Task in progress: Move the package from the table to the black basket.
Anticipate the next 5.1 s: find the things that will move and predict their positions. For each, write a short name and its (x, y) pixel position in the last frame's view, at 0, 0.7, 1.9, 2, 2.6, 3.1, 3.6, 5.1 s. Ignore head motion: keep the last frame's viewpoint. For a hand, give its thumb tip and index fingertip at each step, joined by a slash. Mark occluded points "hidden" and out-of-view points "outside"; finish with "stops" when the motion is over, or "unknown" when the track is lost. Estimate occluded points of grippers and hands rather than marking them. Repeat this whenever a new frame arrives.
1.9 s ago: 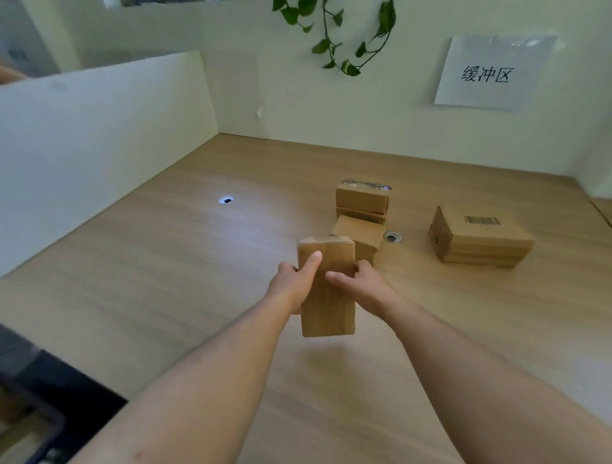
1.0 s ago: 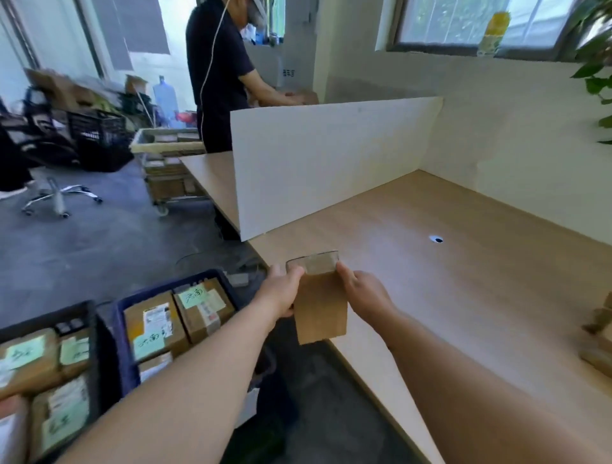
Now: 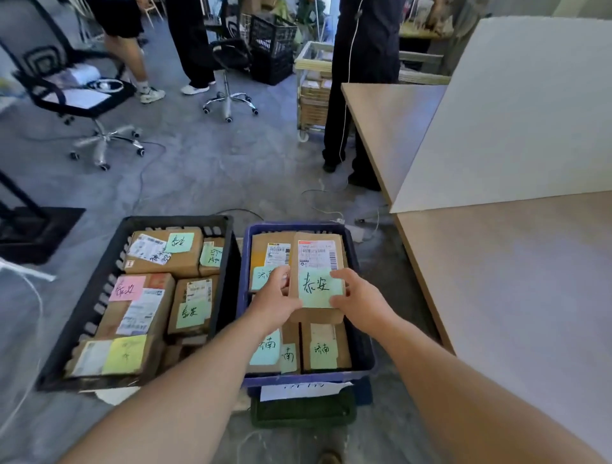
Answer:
narrow cardboard box with green note: (318, 276) (267, 272) (180, 301) (178, 301) (178, 296) stops
left hand: (301, 303)/(296, 271) (258, 310)/(247, 271) (160, 327)/(163, 295) (158, 327)/(162, 294) (170, 297)/(166, 271) (204, 263)/(187, 229) (315, 286)/(302, 230) unknown
right hand: (331, 297)/(331, 272) (283, 303)/(274, 268) (187, 319)/(187, 296) (187, 318)/(185, 297) (196, 293)/(193, 266) (223, 261)/(235, 223) (341, 296)/(361, 244) unknown

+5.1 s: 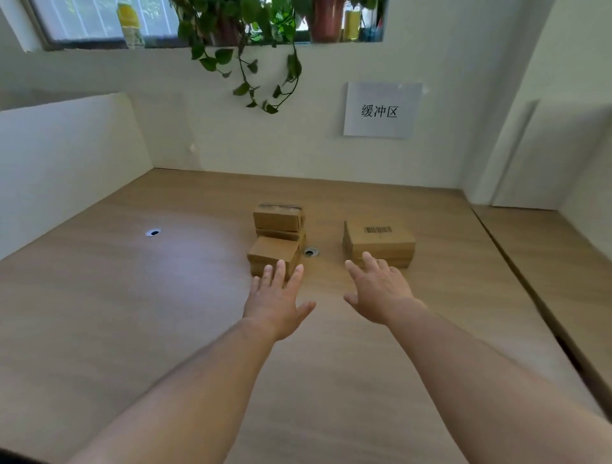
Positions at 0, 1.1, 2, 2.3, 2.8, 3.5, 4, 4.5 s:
large cardboard box with barcode and pink note: (379, 242) (378, 231) (350, 311) (318, 335) (191, 336) outside outside outside
left hand: (313, 296)/(299, 260) (363, 239)/(346, 224) (323, 297)/(304, 300) (270, 288)/(254, 310) (140, 353)/(132, 314) outside outside outside
right hand: (343, 290)/(348, 256) (401, 242)/(411, 240) (376, 304)/(386, 296) (342, 281)/(352, 300) (233, 318)/(239, 268) outside outside outside

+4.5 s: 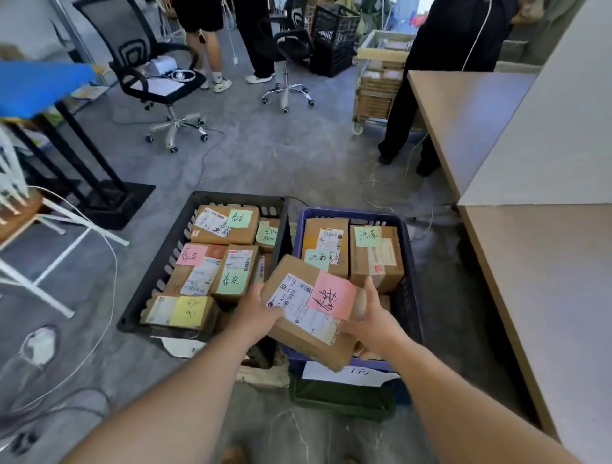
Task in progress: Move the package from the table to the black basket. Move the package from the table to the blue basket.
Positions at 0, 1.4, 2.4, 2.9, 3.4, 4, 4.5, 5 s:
large cardboard box with barcode and pink note: (312, 310) (257, 297) (190, 271) (193, 263) stops
left hand: (281, 310)/(272, 286) (227, 316)/(215, 274) (155, 282)/(159, 251) (161, 270)/(160, 243) (211, 252)/(212, 217) (413, 364)/(421, 292) outside outside
right hand: (337, 323)/(372, 271) (268, 323)/(261, 286) (181, 286)/(191, 256) (201, 269)/(206, 244) (234, 255)/(245, 223) (442, 391)/(485, 325) outside unknown

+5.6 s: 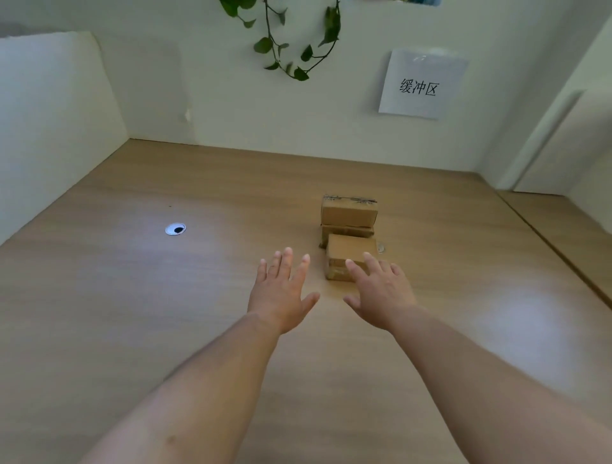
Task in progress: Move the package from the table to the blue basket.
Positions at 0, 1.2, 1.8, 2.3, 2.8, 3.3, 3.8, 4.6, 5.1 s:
small cardboard box with green note: (350, 256) (353, 265) (323, 299) (261, 337) outside outside hidden hidden outside
left hand: (317, 287)/(305, 250) (345, 267)/(323, 247) (296, 288)/(281, 259) (231, 348)/(225, 322) outside unknown
right hand: (343, 292)/(347, 255) (367, 273)/(384, 252) (349, 289)/(358, 263) (293, 326)/(280, 302) (156, 432)/(155, 404) outside unknown

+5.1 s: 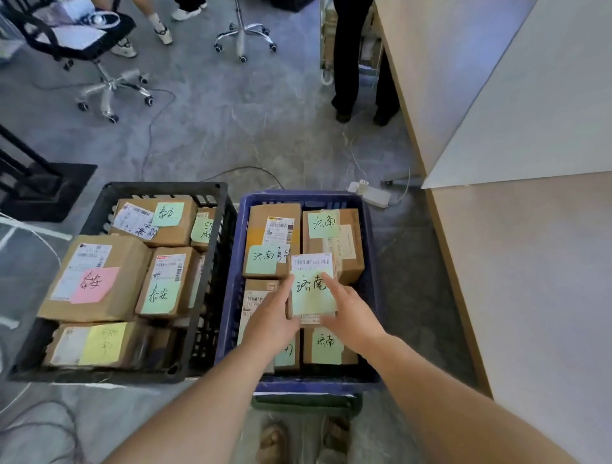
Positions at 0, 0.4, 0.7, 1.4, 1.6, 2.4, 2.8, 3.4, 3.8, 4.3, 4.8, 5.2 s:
small cardboard box with green note: (313, 288) (305, 308) (295, 304) (298, 310) stops
left hand: (297, 315)/(291, 268) (292, 328)/(287, 290) (281, 320)/(282, 292) (288, 306)/(285, 266) (311, 315)/(312, 263) outside unknown
right hand: (322, 313)/(323, 267) (313, 331)/(313, 293) (307, 325)/(307, 291) (328, 308)/(324, 270) (355, 322)/(364, 271) outside unknown

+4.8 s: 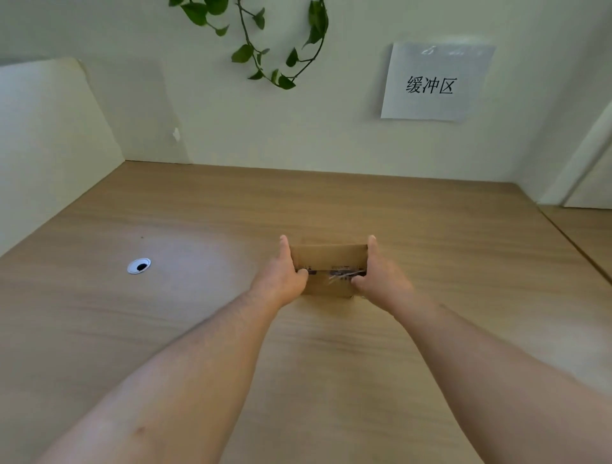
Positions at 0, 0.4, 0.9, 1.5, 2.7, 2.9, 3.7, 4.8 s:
taped cardboard box with black print and green note: (330, 268) (314, 344) (230, 457) outside hidden hidden outside outside
left hand: (303, 267)/(279, 230) (277, 355)/(272, 309) outside/(133, 410) outside unknown
right hand: (356, 276)/(374, 233) (354, 359)/(350, 310) (273, 430)/(283, 383) outside unknown

